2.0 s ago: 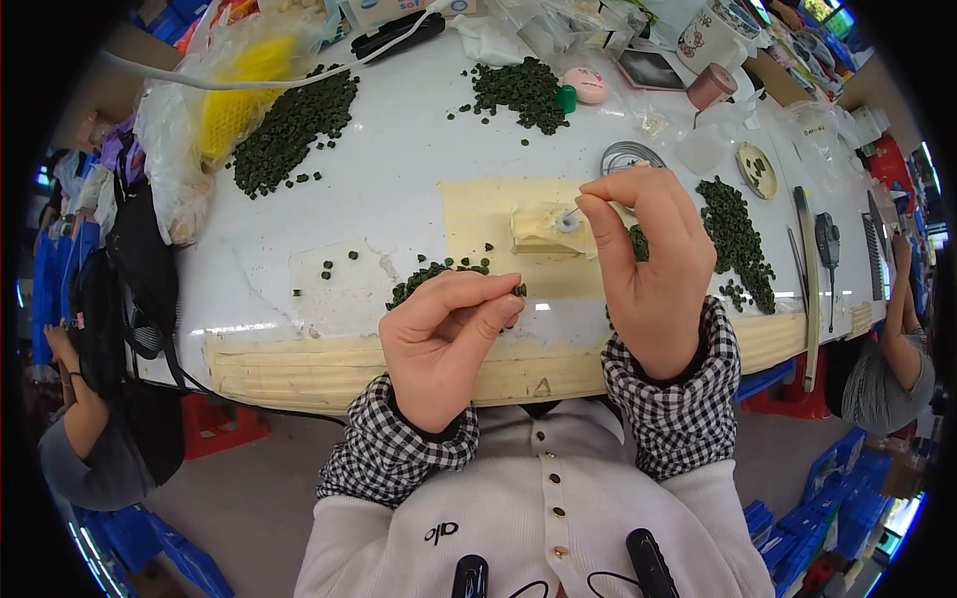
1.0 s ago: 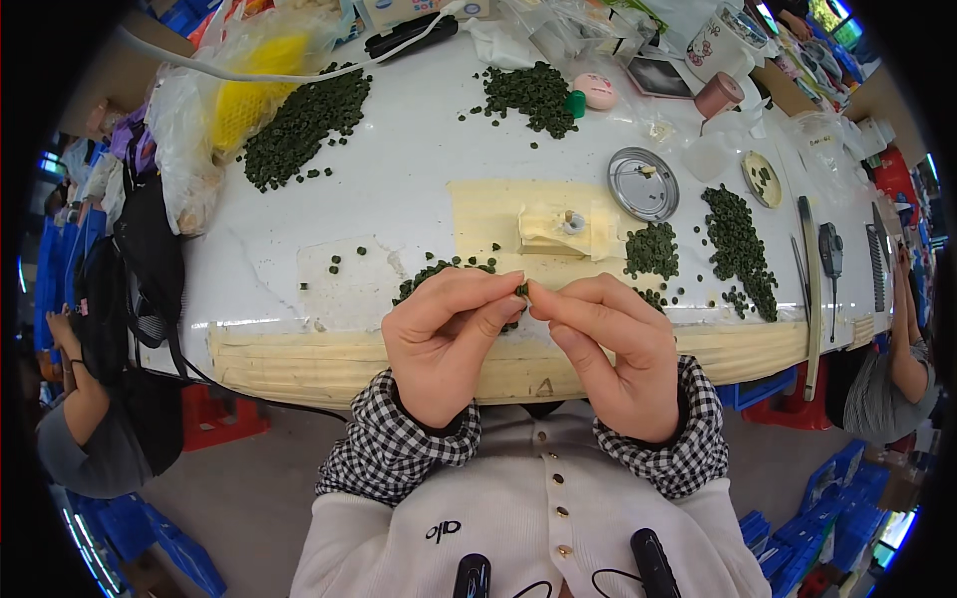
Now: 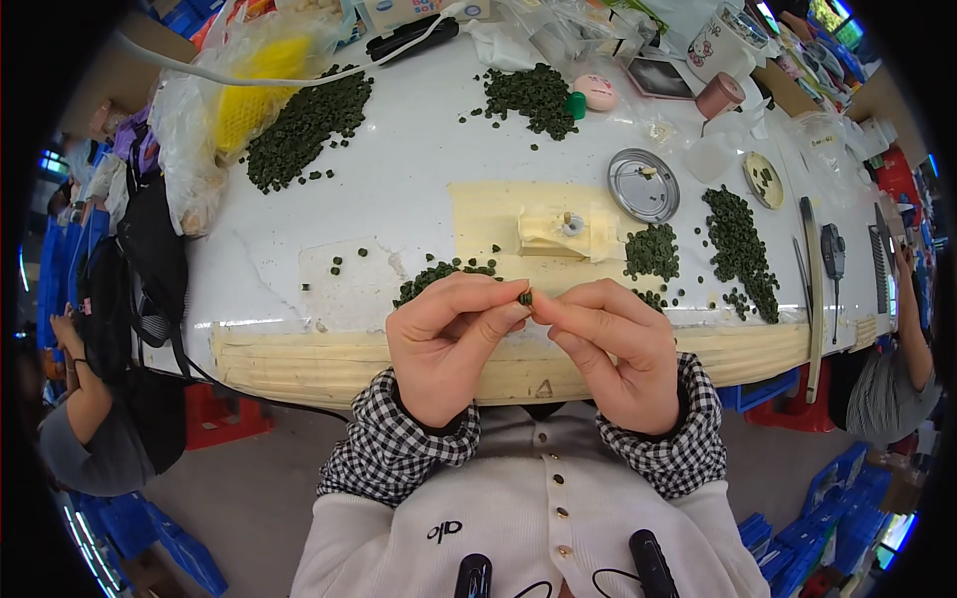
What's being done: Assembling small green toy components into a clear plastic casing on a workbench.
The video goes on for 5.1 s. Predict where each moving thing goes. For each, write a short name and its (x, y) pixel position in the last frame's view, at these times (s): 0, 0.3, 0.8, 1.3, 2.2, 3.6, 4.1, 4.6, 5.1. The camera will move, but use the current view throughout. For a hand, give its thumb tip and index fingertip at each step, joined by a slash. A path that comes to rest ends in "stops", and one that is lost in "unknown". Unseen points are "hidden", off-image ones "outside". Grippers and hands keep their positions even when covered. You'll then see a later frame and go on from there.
small green toy component: (525, 298) (526, 303) (527, 305) (527, 308) (334, 259) (343, 266) stops
small green toy component: hidden hidden hidden hidden hidden hidden (528, 310) (558, 327) (564, 337)
small green toy cap: hidden hidden hidden hidden hidden hidden (588, 317) (588, 328) (575, 335)
left hand: (513, 313)/(521, 285) (515, 319)/(519, 291) (518, 324)/(519, 294) (517, 322)/(522, 292) (330, 270)/(325, 246) (516, 313)/(518, 301) (511, 316)/(517, 301) (542, 346)/(561, 315) (549, 358)/(557, 327)
right hand: (558, 336)/(534, 293) (559, 341)/(535, 299) (560, 346)/(536, 300) (559, 346)/(538, 303) (612, 326)/(615, 312) (598, 324)/(610, 317) (590, 330)/(593, 313) (590, 344)/(584, 321) (575, 348)/(581, 331)

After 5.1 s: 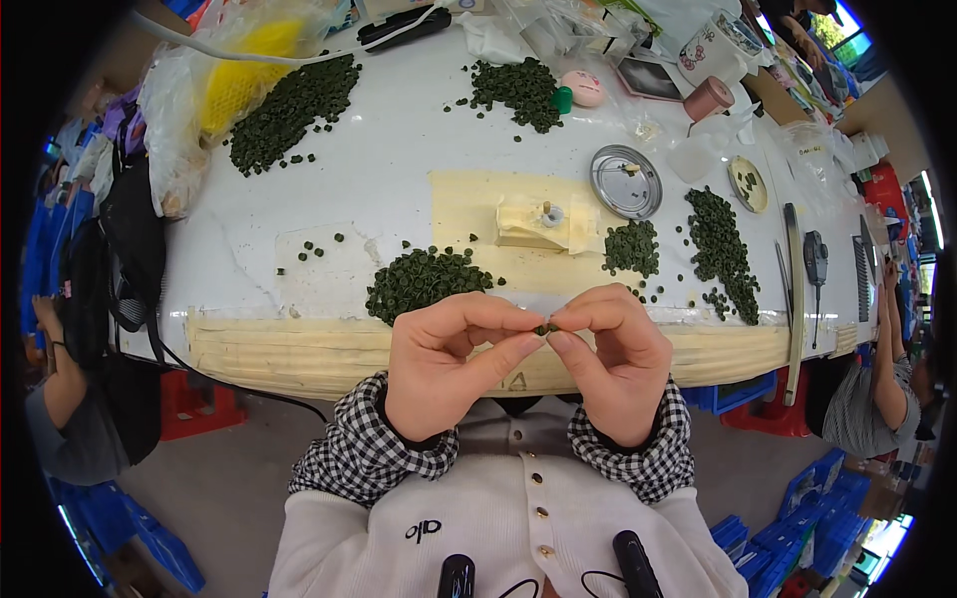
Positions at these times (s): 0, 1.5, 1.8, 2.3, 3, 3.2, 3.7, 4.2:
glue applicator needle: (549, 208) (549, 208) (549, 208) (549, 208) (549, 208) (542, 204) (542, 273) (537, 274)
small green toy component: (540, 329) (531, 327) (531, 325) (527, 327) (502, 278) (505, 281) (512, 285) hidden
small green toy cap: (550, 327) (534, 327) (534, 325) (529, 327) (505, 278) (508, 281) (514, 285) hidden
left hand: (524, 350)/(533, 318) (515, 345)/(519, 314) (514, 339)/(519, 317) (511, 340)/(520, 317) (488, 295)/(491, 271) (490, 298)/(493, 274) (495, 299)/(499, 278) unknown
right hand: (550, 340)/(557, 323) (546, 355)/(539, 324) (545, 355)/(537, 323) (542, 356)/(530, 325) (566, 218)/(575, 195) (561, 217)/(566, 196) (556, 265)/(562, 248) (542, 263)/(553, 248)

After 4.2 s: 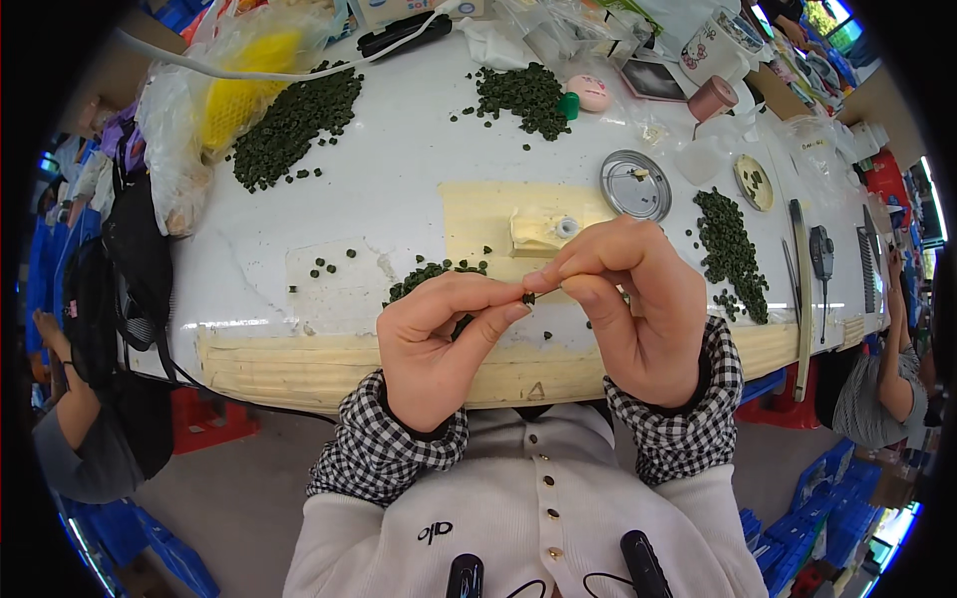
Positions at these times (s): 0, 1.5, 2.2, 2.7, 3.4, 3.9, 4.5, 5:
glue applicator needle: (556, 290) (564, 221) stops
right hand: (560, 278)/(571, 263) (550, 325)/(551, 302) (558, 331)/(553, 315) (554, 330)/(551, 304) (552, 345)/(542, 306) stops

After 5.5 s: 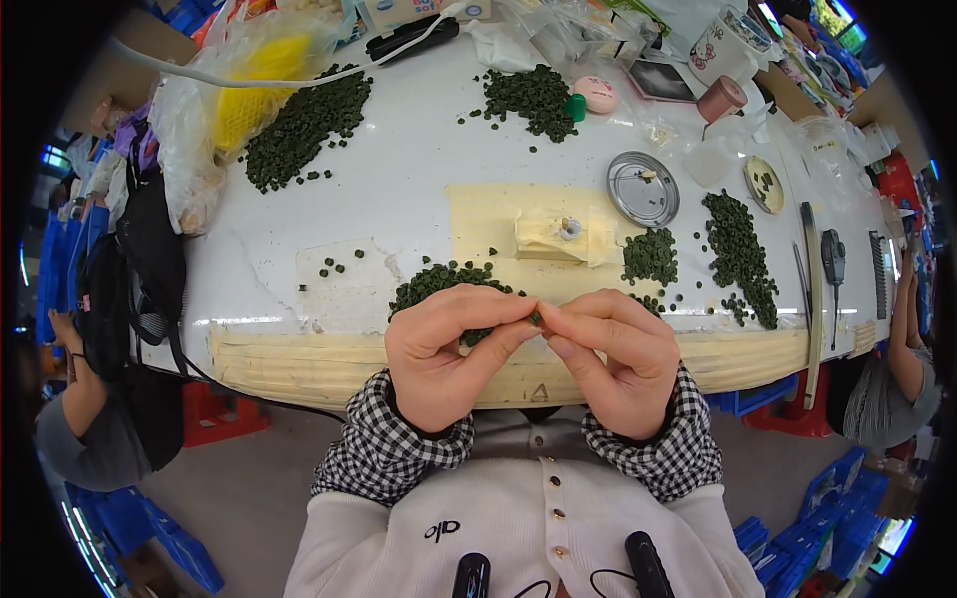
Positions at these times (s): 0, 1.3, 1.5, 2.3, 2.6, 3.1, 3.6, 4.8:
small green toy component: (535, 317) (526, 319) (528, 325) (374, 268) (368, 271) (358, 276) stops
small green toy component: hidden (552, 337) (552, 337) (552, 337) (547, 338) (557, 368) (512, 325) (537, 330)
small green toy cap: (537, 317) (526, 318) (527, 324) (373, 267) hidden hidden hidden hidden
left hand: (518, 332)/(524, 307) (518, 324)/(513, 306) (521, 328)/(517, 313) (372, 280)/(363, 264) (375, 285)/(374, 263) (539, 365)/(557, 348) (499, 327)/(509, 309) (519, 349)/(527, 324)
right hand: (553, 342)/(541, 305) (592, 320)/(591, 286) (580, 330)/(579, 297) (591, 337)/(592, 323) (558, 346)/(561, 337) (561, 363)/(579, 353) (612, 335)/(610, 322) (549, 337)/(549, 320)

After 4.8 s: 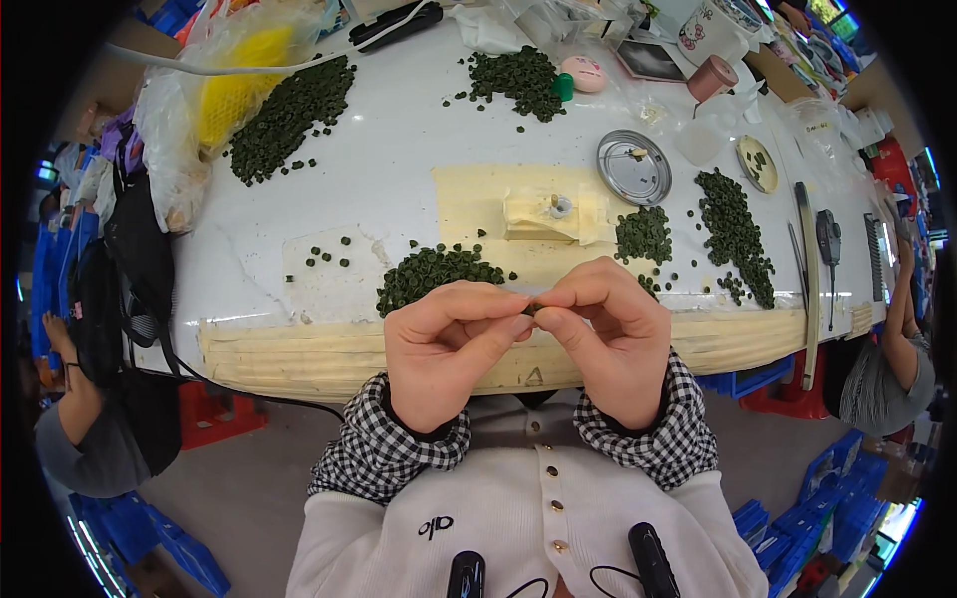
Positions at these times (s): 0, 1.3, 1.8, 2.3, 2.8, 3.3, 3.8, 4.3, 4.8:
right hand: (542, 318)/(541, 300) (544, 331)/(534, 296) (548, 334)/(536, 302) (548, 336)/(537, 304) (548, 337)/(540, 303) (544, 322)/(546, 303) (545, 327)/(546, 311) (548, 331)/(543, 315) (543, 334)/(530, 306)

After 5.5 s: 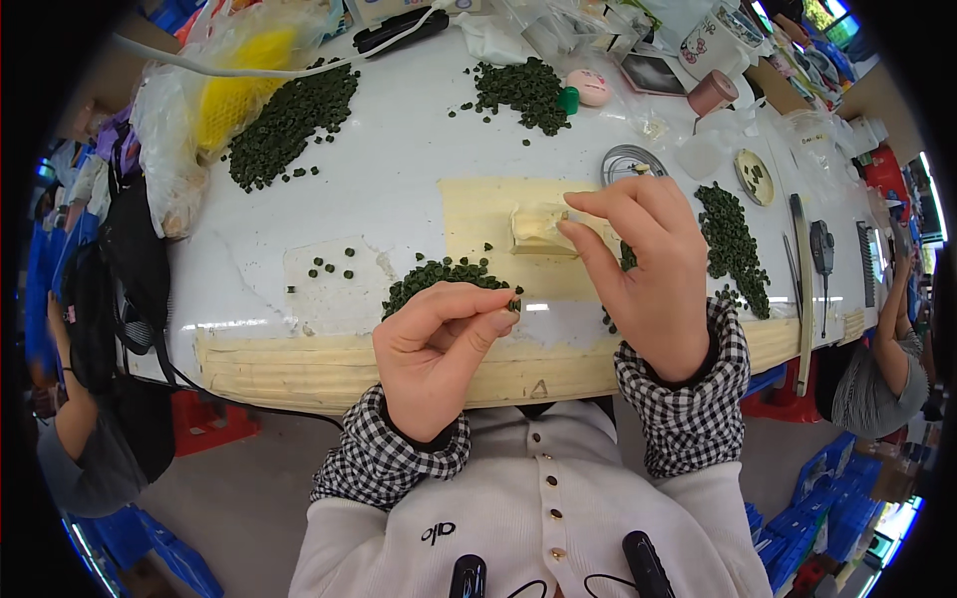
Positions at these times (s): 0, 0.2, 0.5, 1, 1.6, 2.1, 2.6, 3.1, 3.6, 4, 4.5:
glue applicator needle: (565, 215) (562, 214) (555, 302) (548, 295) (562, 213) stops
small green toy component: (514, 305) (517, 306) (518, 307) (520, 307) (515, 306) (519, 316) (527, 325) (529, 325) (529, 325) (526, 319) (524, 319)
left hand: (500, 322)/(504, 297) (502, 323)/(506, 297) (503, 322)/(508, 299) (505, 324)/(509, 298) (503, 321)/(505, 296) (504, 332)/(506, 307) (512, 341)/(516, 320) (515, 341)/(518, 316) (513, 342)/(513, 318) (510, 337)/(512, 312) (508, 332)/(516, 314)
right hand: (581, 231)/(587, 207) (582, 225)/(588, 204) (562, 293)/(578, 269) (557, 292)/(553, 273) (575, 215)/(588, 204) (539, 323)/(541, 302) (545, 331)/(542, 317) (545, 330)/(544, 315) (545, 330)/(543, 316) (546, 330)/(535, 307) (543, 339)/(533, 313)

